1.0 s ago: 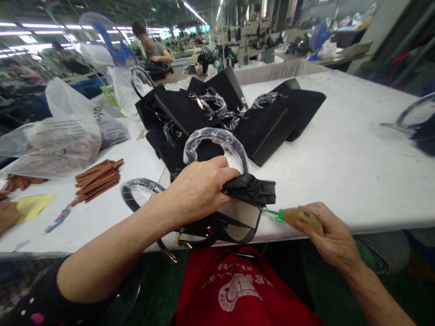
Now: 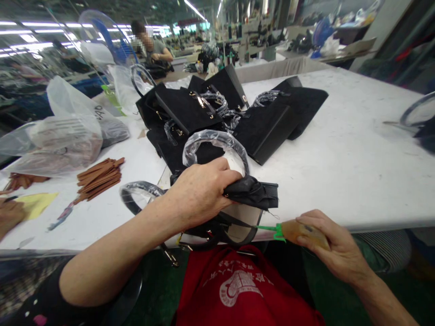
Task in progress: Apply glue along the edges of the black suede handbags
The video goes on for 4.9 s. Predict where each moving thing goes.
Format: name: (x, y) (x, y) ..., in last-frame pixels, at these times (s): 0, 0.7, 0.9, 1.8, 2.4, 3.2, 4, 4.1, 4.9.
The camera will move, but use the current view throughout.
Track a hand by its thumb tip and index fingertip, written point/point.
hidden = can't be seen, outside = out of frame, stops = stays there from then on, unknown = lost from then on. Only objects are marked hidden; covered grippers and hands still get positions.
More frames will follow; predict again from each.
black suede handbag: (217, 210) (218, 213) (218, 214) (219, 218) (221, 221) (221, 240) (220, 241) (221, 240) (218, 244)
amber glue bottle with green nozzle: (303, 235) (306, 237) (301, 238) (308, 239) (300, 253) (304, 255) (305, 253) (303, 260) (304, 265)
left hand: (235, 190)/(238, 184) (231, 196)/(238, 187) (230, 198)/(238, 188) (231, 201)/(238, 191) (222, 213)/(233, 202) (220, 230)/(222, 224) (220, 227)/(219, 223) (222, 226)/(223, 218) (227, 225)/(226, 219)
right hand: (300, 232)/(295, 223) (301, 239)/(297, 226) (300, 239)/(295, 227) (304, 239)/(302, 227) (297, 253)/(291, 240) (300, 254)/(296, 243) (301, 253)/(300, 244) (297, 259)/(294, 248) (299, 262)/(295, 250)

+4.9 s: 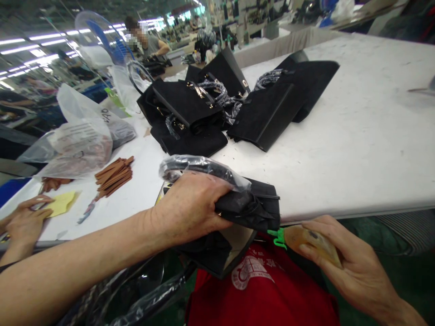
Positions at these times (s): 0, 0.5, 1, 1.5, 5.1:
amber glue bottle with green nozzle: (309, 244) (316, 234) (313, 243) (322, 268) hidden
right hand: (305, 242)/(301, 231) (311, 233)/(308, 220) (308, 244)/(306, 232) (311, 261)/(306, 245) unknown

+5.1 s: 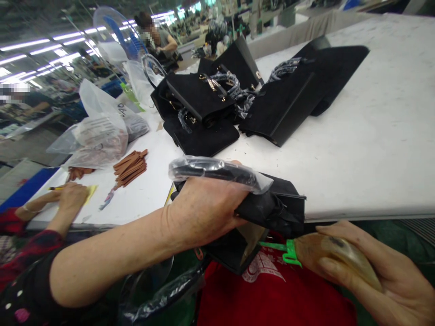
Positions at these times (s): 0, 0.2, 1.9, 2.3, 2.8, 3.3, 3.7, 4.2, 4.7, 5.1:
black suede handbag: (238, 225) (235, 224) (295, 162) (326, 155) (329, 125) (331, 94) (303, 124) (285, 138) (274, 152) (278, 149)
amber glue bottle with green nozzle: hidden (344, 261) outside outside outside (418, 28) (347, 101) (334, 98) (314, 94) (358, 78)
left hand: (244, 200)/(243, 196) (244, 199)/(242, 195) (308, 193)/(309, 180) (275, 205)/(277, 205) unknown

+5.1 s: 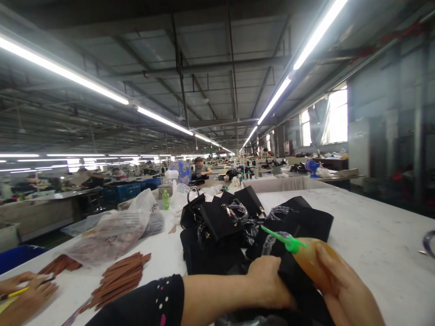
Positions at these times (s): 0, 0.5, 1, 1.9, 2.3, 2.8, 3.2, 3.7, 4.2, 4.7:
black suede handbag: (289, 299) (269, 316) outside outside outside outside outside outside stops
amber glue bottle with green nozzle: (316, 263) outside outside outside outside outside outside outside outside outside
left hand: (304, 318)/(292, 290) (261, 287)/(265, 278) (286, 292)/(274, 276) (296, 280)/(300, 276) (304, 287)/(308, 285) (301, 286)/(307, 285) (301, 285)/(306, 284) (302, 287)/(306, 284) (302, 287)/(306, 285) (302, 288)/(309, 287)
right hand: (316, 247)/(303, 241) outside outside outside outside outside outside outside outside outside

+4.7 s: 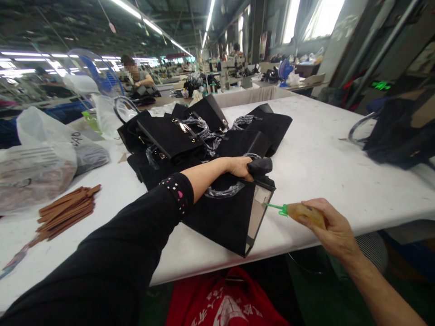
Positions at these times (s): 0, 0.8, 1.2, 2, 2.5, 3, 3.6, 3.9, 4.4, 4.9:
amber glue bottle with green nozzle: (305, 216) (301, 228) (306, 222) (301, 229) (301, 232) (298, 240) (298, 244) (299, 240) (299, 249) (297, 255)
right hand: (301, 217)/(301, 208) (300, 228)/(295, 216) (301, 226)/(301, 215) (298, 230)/(297, 220) (300, 234)/(294, 224) (298, 241)/(292, 229) (297, 248)/(293, 238) (299, 244)/(295, 233) (298, 249)/(293, 238) (298, 253)/(291, 243)

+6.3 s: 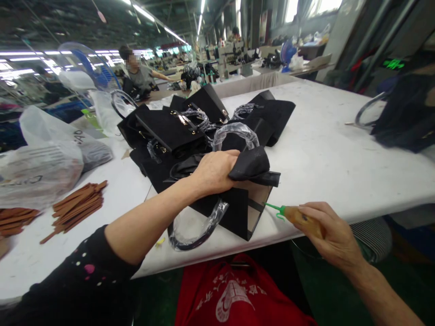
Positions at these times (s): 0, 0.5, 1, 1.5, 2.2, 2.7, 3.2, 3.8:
amber glue bottle with green nozzle: (302, 221) (302, 224) (300, 222) (302, 222) (295, 236) (294, 241) (296, 237) (296, 236)
right hand: (301, 222)/(295, 211) (299, 223)/(296, 214) (296, 222)/(295, 212) (296, 222)/(297, 212) (292, 234)/(290, 223) (293, 238)/(286, 226) stops

